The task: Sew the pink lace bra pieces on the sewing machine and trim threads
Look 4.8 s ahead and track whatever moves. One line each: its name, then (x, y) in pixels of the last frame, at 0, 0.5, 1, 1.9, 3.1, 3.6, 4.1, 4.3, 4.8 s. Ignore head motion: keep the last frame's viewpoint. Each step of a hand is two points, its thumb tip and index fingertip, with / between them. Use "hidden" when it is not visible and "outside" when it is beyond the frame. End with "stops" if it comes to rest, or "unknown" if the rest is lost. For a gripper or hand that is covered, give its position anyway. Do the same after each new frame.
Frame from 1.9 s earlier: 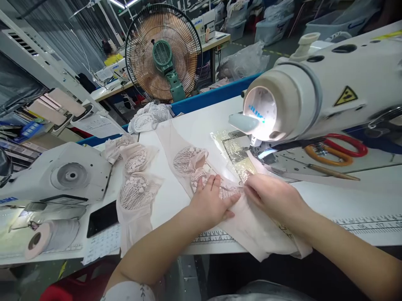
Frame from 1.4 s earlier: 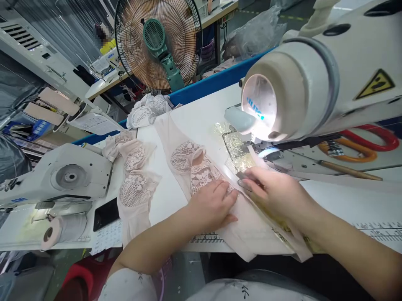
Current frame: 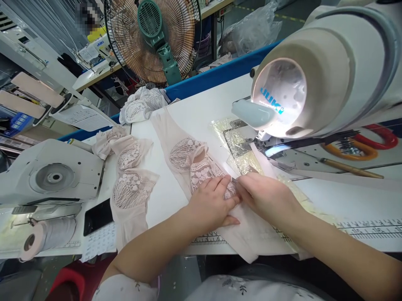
pink lace bra piece: (207, 177) (210, 178) (210, 185) (213, 186) (206, 185) (206, 181) (204, 184) (203, 184) (190, 186)
small gray metal ruler: (236, 181) (287, 188) outside outside stops
left hand: (239, 224)/(238, 196) (239, 224)/(240, 193) (227, 179)/(230, 176) (238, 188)/(234, 186) (232, 189)/(232, 182) (233, 191)/(232, 167) (227, 192)/(227, 154) (224, 192)/(225, 152) (211, 194)/(202, 159)
right hand: (245, 185)/(250, 196) (293, 190)/(291, 195) outside (251, 192)/(250, 204) (252, 185)/(260, 193) (262, 178)/(261, 182) (242, 187)/(249, 191) (221, 174)/(223, 176) (207, 182)/(211, 183)

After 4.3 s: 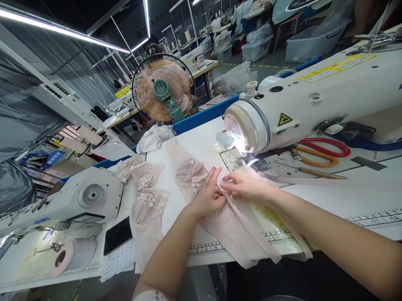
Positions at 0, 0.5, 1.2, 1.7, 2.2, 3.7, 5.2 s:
pink lace bra piece: (207, 192) (198, 196) (195, 193) (194, 190) (190, 189) (193, 195) (193, 195)
left hand: (225, 200)/(221, 168) (215, 203)/(206, 175) (207, 204)/(213, 187) (213, 196)/(210, 180) (181, 180)/(183, 174) (241, 191)/(243, 195) (189, 207)/(191, 225)
right hand: (220, 184)/(223, 188) (210, 191)/(215, 194) (217, 163)/(217, 172) (298, 208)/(298, 215) (325, 195)/(312, 192) (377, 267)/(339, 253) outside

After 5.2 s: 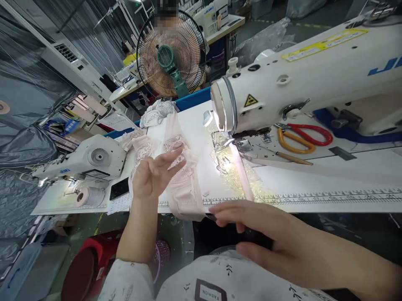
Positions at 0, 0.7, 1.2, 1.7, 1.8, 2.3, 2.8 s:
red and orange scissors: (296, 136) (292, 137) (304, 138) (262, 204) (248, 193) (228, 181) (207, 184)
left hand: (149, 161)/(156, 176) (212, 160)/(213, 141) (219, 145)/(220, 147) (204, 159)/(202, 160) (201, 159)/(199, 160) (187, 149)/(185, 151) (164, 132)/(160, 137)
right hand: (244, 252)/(217, 226) (300, 143)/(302, 146) (310, 147)/(323, 148) (265, 193)/(243, 215) (251, 179)/(234, 203) (223, 166)/(217, 188) (205, 166)/(197, 193)

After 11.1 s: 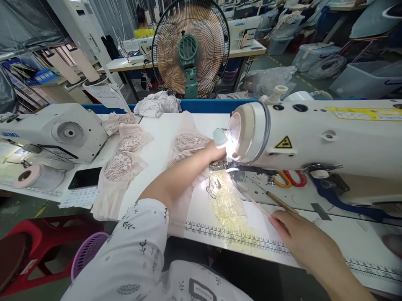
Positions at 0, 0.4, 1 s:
pink elastic strip: (258, 204) (243, 192) (257, 208)
right hand: (276, 218)/(276, 226) (254, 204)/(254, 207) (274, 227)/(279, 238)

